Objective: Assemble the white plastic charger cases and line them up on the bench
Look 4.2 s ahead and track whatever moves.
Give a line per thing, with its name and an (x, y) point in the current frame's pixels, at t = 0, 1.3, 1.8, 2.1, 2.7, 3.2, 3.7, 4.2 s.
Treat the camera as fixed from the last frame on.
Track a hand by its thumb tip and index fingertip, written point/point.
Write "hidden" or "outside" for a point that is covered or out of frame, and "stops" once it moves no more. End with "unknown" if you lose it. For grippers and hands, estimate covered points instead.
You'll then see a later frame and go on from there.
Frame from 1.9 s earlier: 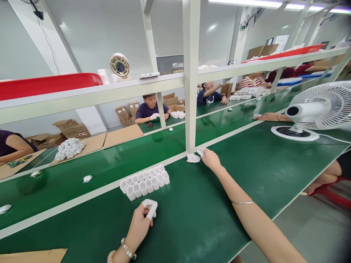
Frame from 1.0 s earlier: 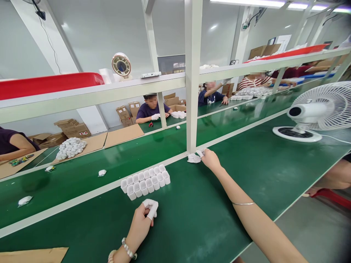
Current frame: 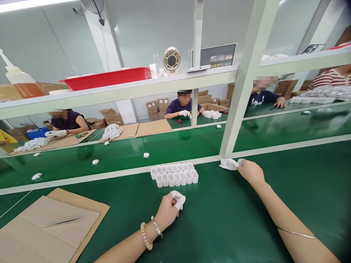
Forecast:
white plastic charger case: (154, 173) (153, 173) (152, 173) (150, 174) (148, 160) (154, 163) (156, 165) (156, 165)
white charger insert with circuit board: (146, 155) (146, 155) (146, 155) (146, 155) (167, 138) (176, 138) (166, 150) (165, 148)
left hand: (186, 199)/(183, 202) (153, 180)/(153, 168) (154, 177)/(153, 168) (153, 177)/(152, 170) (150, 166)/(146, 155) (155, 161)/(158, 148) (157, 163)/(156, 151) (156, 164)/(157, 152)
right hand: (240, 166)/(240, 169) (235, 168)/(231, 165) (216, 160)/(213, 153) (177, 151)/(177, 148) (168, 148)/(167, 140) (177, 163)/(173, 147) (168, 172)/(164, 149) (169, 169)/(164, 147)

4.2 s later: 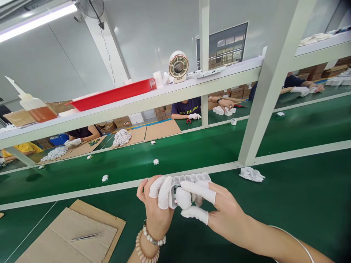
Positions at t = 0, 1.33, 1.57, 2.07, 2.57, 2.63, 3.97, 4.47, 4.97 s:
white plastic charger case: (171, 197) (172, 201) (176, 201) (181, 204) (179, 198) (179, 198) (219, 150) (216, 153) (216, 153)
white plastic charger case: hidden hidden hidden hidden hidden hidden (171, 197) (163, 200) (161, 207)
white charger insert with circuit board: (183, 197) (174, 196) (175, 195) (175, 194) (174, 192) (174, 191) hidden hidden hidden
white charger insert with circuit board: (156, 161) (156, 161) (156, 161) (156, 161) (156, 161) (156, 161) (156, 161) (185, 162) (162, 201)
left hand: (170, 190)/(171, 179) (169, 192)/(170, 176) (170, 193)/(168, 175) (174, 193)/(162, 171) (177, 191)/(163, 168) (178, 191)/(162, 167) (170, 203)/(171, 196) (167, 205)/(163, 195) (168, 211)/(162, 196)
right hand: (187, 205)/(179, 181) (175, 212)/(180, 202) (174, 214)/(180, 205) (177, 214)/(170, 194) (177, 205)/(173, 191) (179, 201)/(174, 185) (202, 158)/(203, 154) (202, 159)/(202, 157) (179, 208)/(171, 194)

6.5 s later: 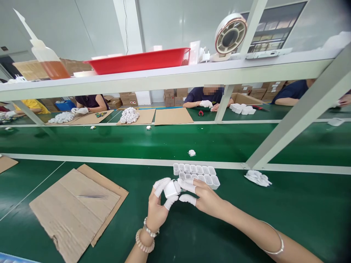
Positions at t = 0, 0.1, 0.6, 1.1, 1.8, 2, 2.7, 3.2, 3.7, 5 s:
white plastic charger case: (171, 190) (171, 190) (195, 153) (240, 158) outside stops
white plastic charger case: (176, 169) (176, 169) (176, 169) (176, 168) (183, 157) (190, 167) (197, 173) (199, 175) (201, 171) (330, 169)
white charger insert with circuit board: (192, 153) (192, 153) (192, 153) (192, 153) (205, 145) (213, 166) (216, 174) (214, 176) (211, 169) hidden
left hand: (175, 197)/(170, 182) (175, 197)/(170, 183) (175, 189)/(171, 174) (172, 174)/(174, 168) (180, 162)/(181, 148) (185, 174)/(193, 156) (190, 179)/(201, 164) (194, 181)/(206, 166) (197, 177)/(203, 161) (222, 232)/(202, 229)
right hand: (182, 198)/(175, 187) (180, 201)/(174, 191) (198, 158)/(196, 148) (212, 153)/(214, 149) (202, 152)/(201, 142) (210, 173)/(206, 157) (212, 182)/(209, 162) (211, 183)/(206, 161) (207, 190)/(204, 168) (259, 168)/(258, 167)

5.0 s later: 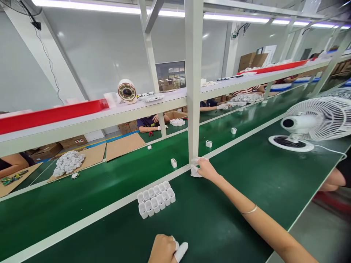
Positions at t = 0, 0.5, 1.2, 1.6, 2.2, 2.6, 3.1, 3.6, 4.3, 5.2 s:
right hand: (194, 167)/(193, 166) (208, 173)/(204, 173) (212, 171)/(207, 170) (210, 172)/(205, 172) stops

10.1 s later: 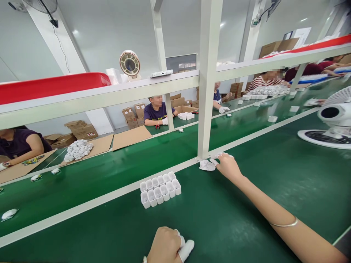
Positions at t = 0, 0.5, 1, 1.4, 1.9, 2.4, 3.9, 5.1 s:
left hand: (192, 242)/(177, 254) (193, 243)/(176, 253) (192, 243)/(176, 252) (190, 240)/(176, 252) (193, 243)/(176, 253) (194, 244)/(177, 254) (194, 244)/(176, 252) (192, 250)/(179, 250)
right hand: (221, 162)/(217, 162) (218, 162)/(213, 160) (216, 164)/(215, 167) (221, 172)/(217, 173) (215, 169)/(213, 171) (210, 170)/(210, 171) (218, 165)/(211, 162) (214, 164)/(214, 163)

